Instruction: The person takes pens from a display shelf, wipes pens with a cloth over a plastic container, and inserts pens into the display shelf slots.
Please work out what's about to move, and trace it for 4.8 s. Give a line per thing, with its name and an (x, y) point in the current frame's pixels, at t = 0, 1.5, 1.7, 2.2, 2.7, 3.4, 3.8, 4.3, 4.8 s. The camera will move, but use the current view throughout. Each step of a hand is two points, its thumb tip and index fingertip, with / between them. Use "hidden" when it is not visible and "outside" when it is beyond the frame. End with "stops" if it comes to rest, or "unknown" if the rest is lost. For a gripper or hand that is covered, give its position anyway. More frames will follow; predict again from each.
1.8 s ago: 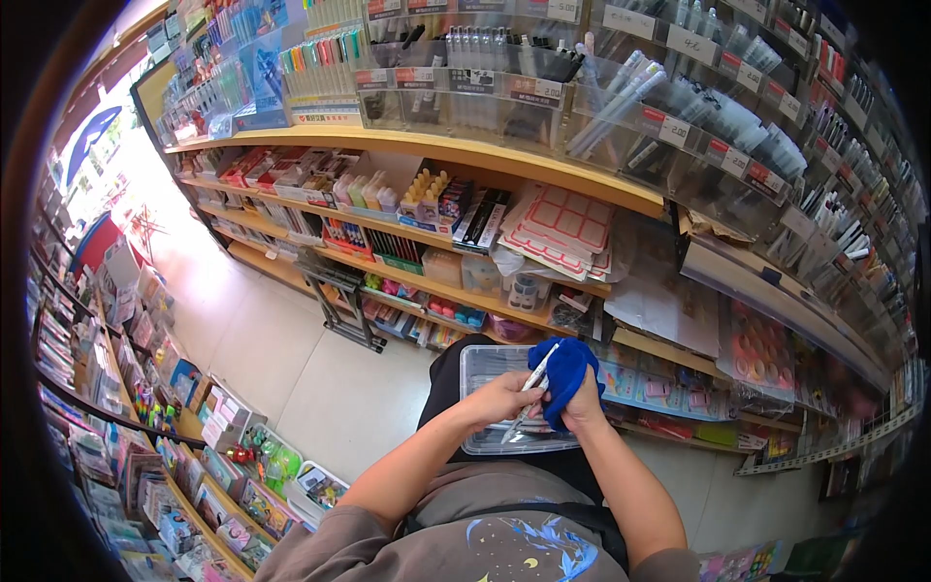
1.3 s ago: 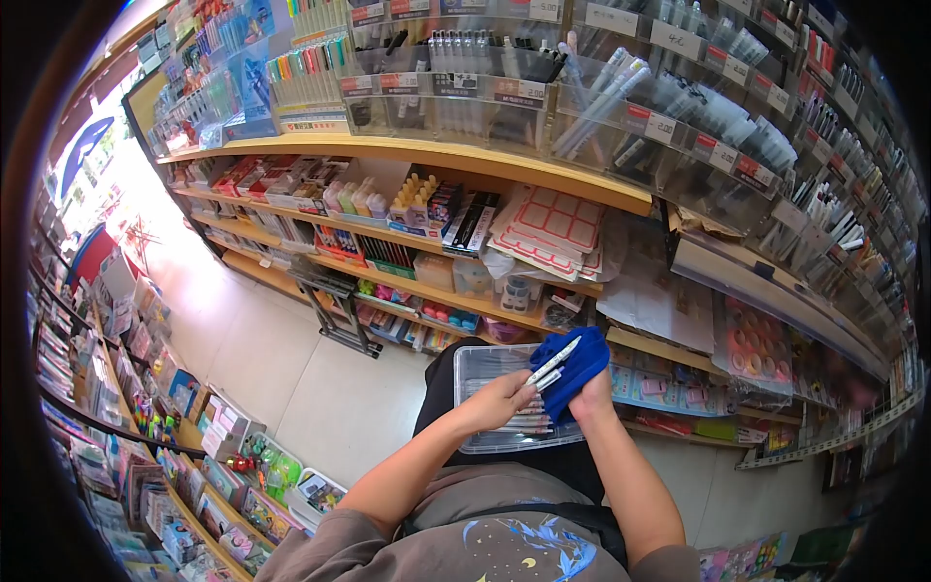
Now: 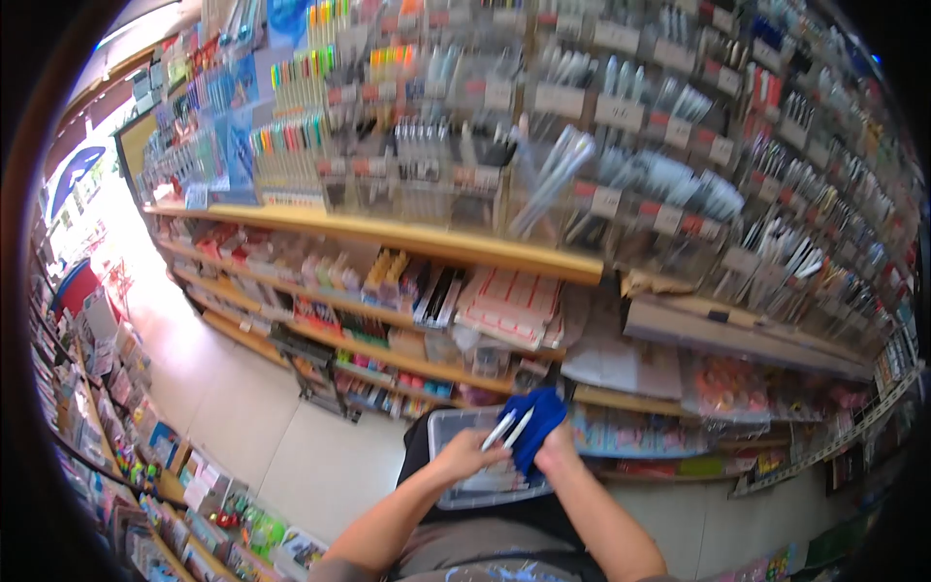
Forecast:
pair of white pens: (508, 429) (444, 406) (449, 403) (448, 415) (471, 442) (539, 392) (680, 76) outside outside
clear plastic container: (486, 460) (486, 460) (486, 460) (486, 460) (486, 460) (490, 459) (490, 452) (446, 406) (443, 404)
left hand: (510, 454)/(500, 457) (441, 397)/(444, 403) (437, 390)/(440, 402) (440, 394)/(454, 400) (475, 429)/(493, 439) (469, 435)/(456, 412) (459, 443)/(439, 409) (427, 429)/(410, 388) (423, 418)/(410, 383)
right hand: (544, 392)/(533, 400) (485, 457)/(479, 454) (497, 454)/(490, 449) (518, 460)/(516, 448) (485, 405)/(482, 405) (559, 370)/(556, 364) (722, 48)/(715, 52) outside outside

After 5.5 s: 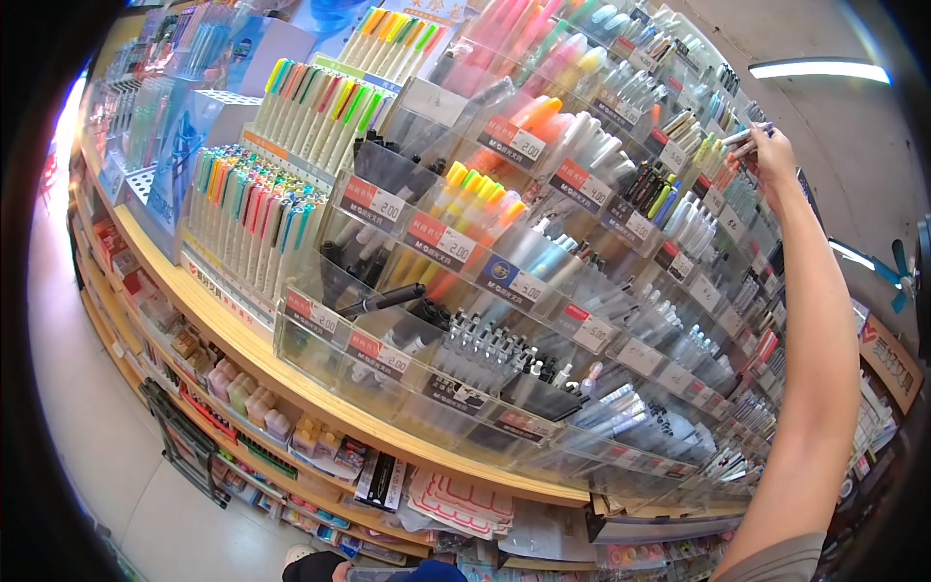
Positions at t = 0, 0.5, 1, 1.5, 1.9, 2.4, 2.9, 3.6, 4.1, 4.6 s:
blue cloth: (432, 573) (432, 573) (432, 573) (432, 573) (432, 573) (432, 573) (432, 573) (432, 573) (432, 573) outside
pair of white pens: (746, 140) (743, 146) (776, 212) (763, 208) (753, 209) (768, 156) (733, 162) hidden hidden hidden
orange pen: hidden (726, 164) (736, 160) (745, 156) (727, 160) hidden hidden hidden hidden hidden
clear plastic container: (381, 576) (382, 578) (382, 579) (383, 578) (380, 579) (383, 579) (381, 580) outside outside outside
left hand: outside outside outside outside outside outside outside outside outside/(373, 581) outside
right hand: (751, 126)/(746, 134) (749, 126)/(735, 137) (768, 131)/(768, 150) (769, 137)/(764, 144) (742, 139)/(740, 148) (791, 122)/(782, 123) (737, 134)/(732, 149) (729, 148)/(725, 169) (740, 251)/(731, 252) outside

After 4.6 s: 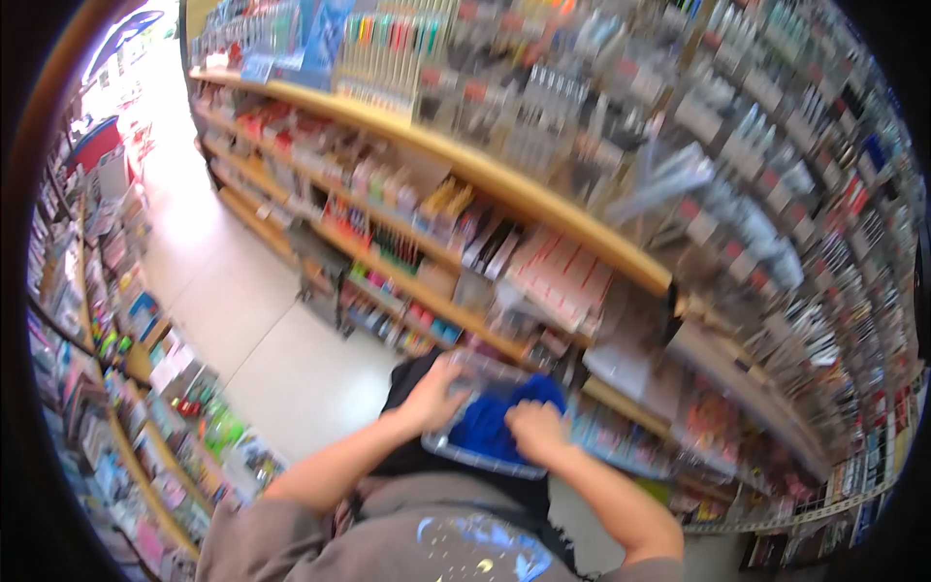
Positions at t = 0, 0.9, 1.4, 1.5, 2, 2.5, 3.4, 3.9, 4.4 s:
blue cloth: (502, 419) (696, 443) (577, 439) (548, 447) (553, 444) (719, 429) (559, 426) (558, 431) (580, 437)
bunch of white pens: hidden (527, 431) (524, 430) (520, 431) (531, 430) (542, 403) (550, 407) (557, 411) (551, 425)
clear plastic container: (487, 415) (521, 447) (509, 434) stops
left hand: (467, 394)/(470, 377) (487, 453)/(507, 429) (496, 439)/(513, 416) (495, 442)/(507, 421) (513, 440)/(515, 429) (534, 430)/(528, 432) (536, 439)/(537, 443) (532, 441)/(534, 443) (534, 449)/(534, 455)
right hand: (523, 432)/(517, 423) (750, 454)/(745, 425) (626, 437)/(604, 422) (595, 442)/(577, 428) (592, 448)/(574, 434) (700, 439)/(690, 426) (526, 438)/(533, 425) (536, 435)/(546, 422) (562, 429)/(567, 420)

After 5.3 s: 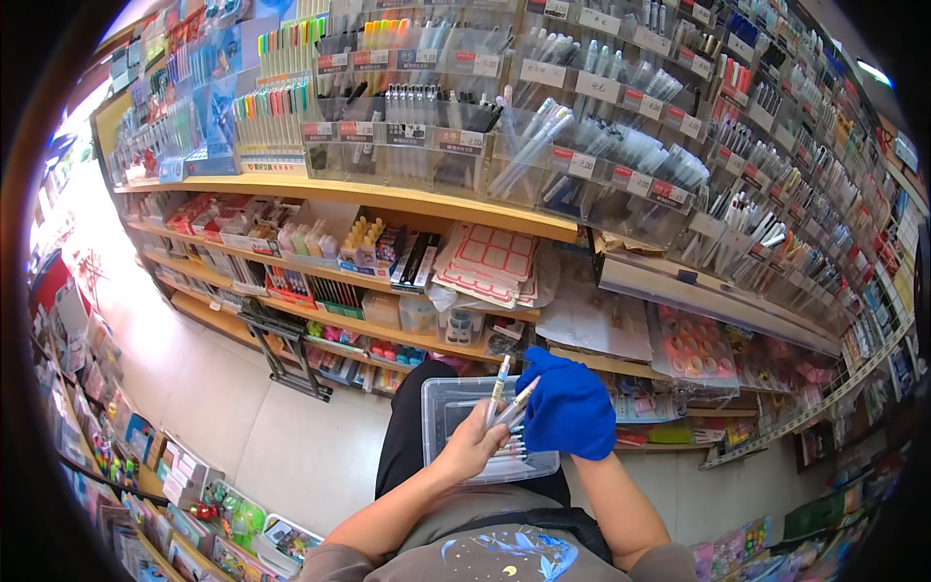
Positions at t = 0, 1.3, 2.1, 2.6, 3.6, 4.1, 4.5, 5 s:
blue cloth: (569, 407) (566, 411) (572, 405) (599, 393) (552, 411) (517, 445) (526, 435) (525, 431)
bunch of white pens: (506, 400) (502, 391) (504, 397) (494, 383) (464, 373) (447, 361) (473, 359) (458, 346)
left hand: (505, 427)/(503, 423) (494, 415)/(496, 411) (498, 420)/(494, 417) (488, 405)/(496, 413) (488, 399)/(495, 399) (465, 369)/(488, 365) (491, 382)/(494, 385) (478, 368)/(485, 373)
right hand: (530, 400)/(538, 398) (535, 394)/(534, 393) (539, 394)/(543, 382) (574, 373)/(580, 358) (527, 391)/(517, 381) (502, 420)/(503, 421) (510, 412)/(511, 406) (515, 406)/(518, 403)

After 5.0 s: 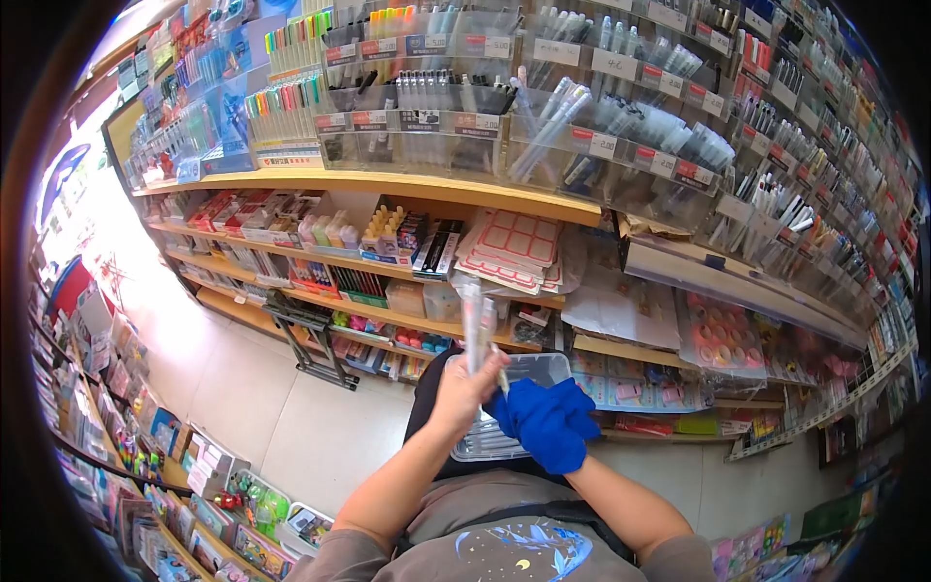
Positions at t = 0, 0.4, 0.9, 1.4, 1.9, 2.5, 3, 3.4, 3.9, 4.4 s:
blue cloth: (547, 422) (548, 428) (575, 382) (594, 380) (573, 390) (570, 392) (584, 379) (619, 368) (591, 375) (558, 399)
bunch of white pens: (479, 335) (461, 339) (512, 358) (531, 372) (528, 379) (526, 382) (524, 382) (513, 383) (531, 388) (498, 371)
left hand: (499, 357)/(506, 362) (483, 353)/(490, 356) (521, 382)/(524, 384) (529, 398)/(530, 399) (531, 408)/(535, 407) (535, 416)/(527, 423) (533, 410)/(533, 414) (521, 399)/(525, 407) (533, 410)/(533, 403) (510, 386)/(513, 388)
right hand: (537, 396)/(540, 394) (534, 410)/(534, 404) (553, 361)/(549, 354) (560, 355)/(558, 340) (572, 360)/(577, 354) (536, 388)/(541, 366) (545, 358)/(550, 351) (620, 321)/(613, 339) (577, 330)/(566, 349) (522, 378)/(526, 383)

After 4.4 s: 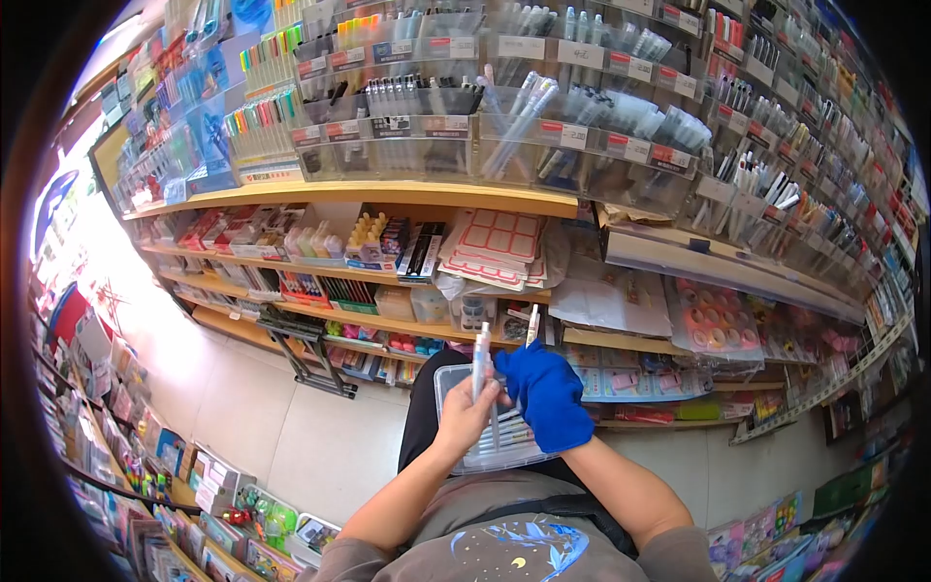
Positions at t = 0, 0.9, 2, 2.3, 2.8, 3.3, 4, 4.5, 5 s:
blue cloth: (547, 394) (564, 385) (576, 356) (555, 376) (550, 399) (536, 403) (573, 392) (541, 376) (558, 377)
bunch of white pens: (484, 370) (487, 371) (510, 384) (499, 379) (475, 375) (466, 375) (471, 374) (496, 381) (505, 384)
left hand: (497, 384)/(500, 385) (499, 384)/(506, 394) (512, 400)/(520, 408) (504, 394)/(512, 405) (483, 373)/(496, 382) (474, 373)/(492, 382) (478, 370)/(491, 379) (509, 398)/(512, 396) (514, 400)/(521, 403)
right hand: (509, 375)/(514, 380) (528, 368)/(521, 351) (554, 315)/(541, 322) (517, 344)/(510, 352) (511, 375)/(520, 376) (499, 378)/(504, 381) (540, 385)/(533, 360) (498, 347)/(478, 352) (507, 386)/(488, 376)

